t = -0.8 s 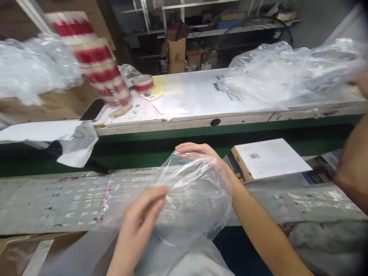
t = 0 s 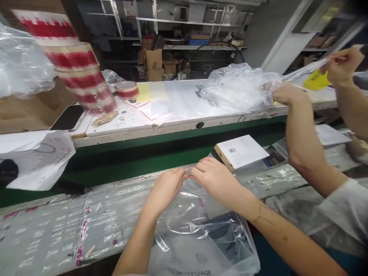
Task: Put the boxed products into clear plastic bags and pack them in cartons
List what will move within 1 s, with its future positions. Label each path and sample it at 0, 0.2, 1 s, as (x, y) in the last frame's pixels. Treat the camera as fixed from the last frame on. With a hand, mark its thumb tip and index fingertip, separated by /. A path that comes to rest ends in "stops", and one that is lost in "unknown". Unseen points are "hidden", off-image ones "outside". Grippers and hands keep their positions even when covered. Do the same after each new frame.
clear plastic bag: (198, 234) (195, 235) (221, 209)
left hand: (185, 175)/(181, 185) (196, 179)/(182, 184) (209, 183)/(210, 181)
right hand: (192, 176)/(192, 175) (198, 183)/(197, 180) (260, 192)/(258, 193)

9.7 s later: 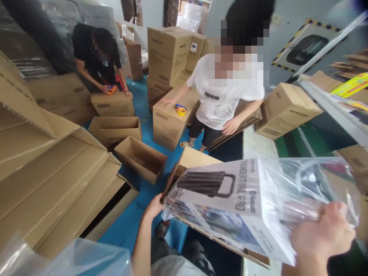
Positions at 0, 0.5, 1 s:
clear plastic bag: (265, 203) (243, 187) (180, 180)
white speaker product box: (230, 203) (209, 194) (181, 186)
left hand: (166, 206)/(170, 197) (164, 203)/(167, 196) (166, 198)/(168, 196)
right hand: (325, 198)/(305, 200) (261, 195)/(256, 215) (178, 183)/(181, 187)

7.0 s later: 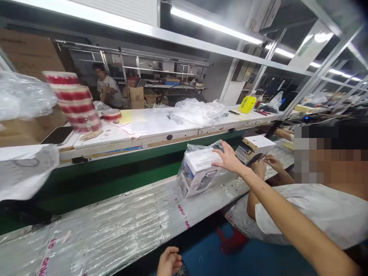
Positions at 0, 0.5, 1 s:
white speaker product box: (201, 170) (207, 181) outside
left hand: (179, 250)/(177, 250) (173, 238)/(173, 240) outside
right hand: (211, 163)/(213, 151) (195, 179)/(202, 174) outside

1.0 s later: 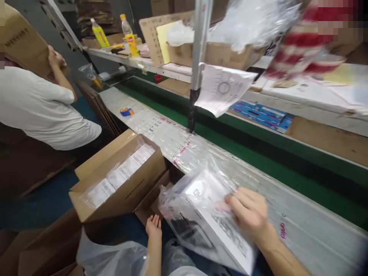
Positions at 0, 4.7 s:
white speaker product box: (210, 219) (184, 172)
open brown cardboard carton: (156, 198) (171, 181)
left hand: (156, 215)/(158, 213) (181, 184)/(187, 183)
right hand: (207, 194)/(215, 202) (242, 209)/(240, 210)

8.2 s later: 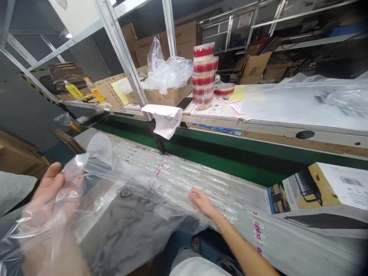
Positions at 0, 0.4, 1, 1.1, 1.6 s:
clear plastic bag: (121, 219) (181, 230) (227, 217) (228, 213) (291, 236)
right hand: (179, 196)/(180, 203) (215, 184)/(212, 192) (265, 201)/(261, 198) (286, 202)/(277, 198) outside

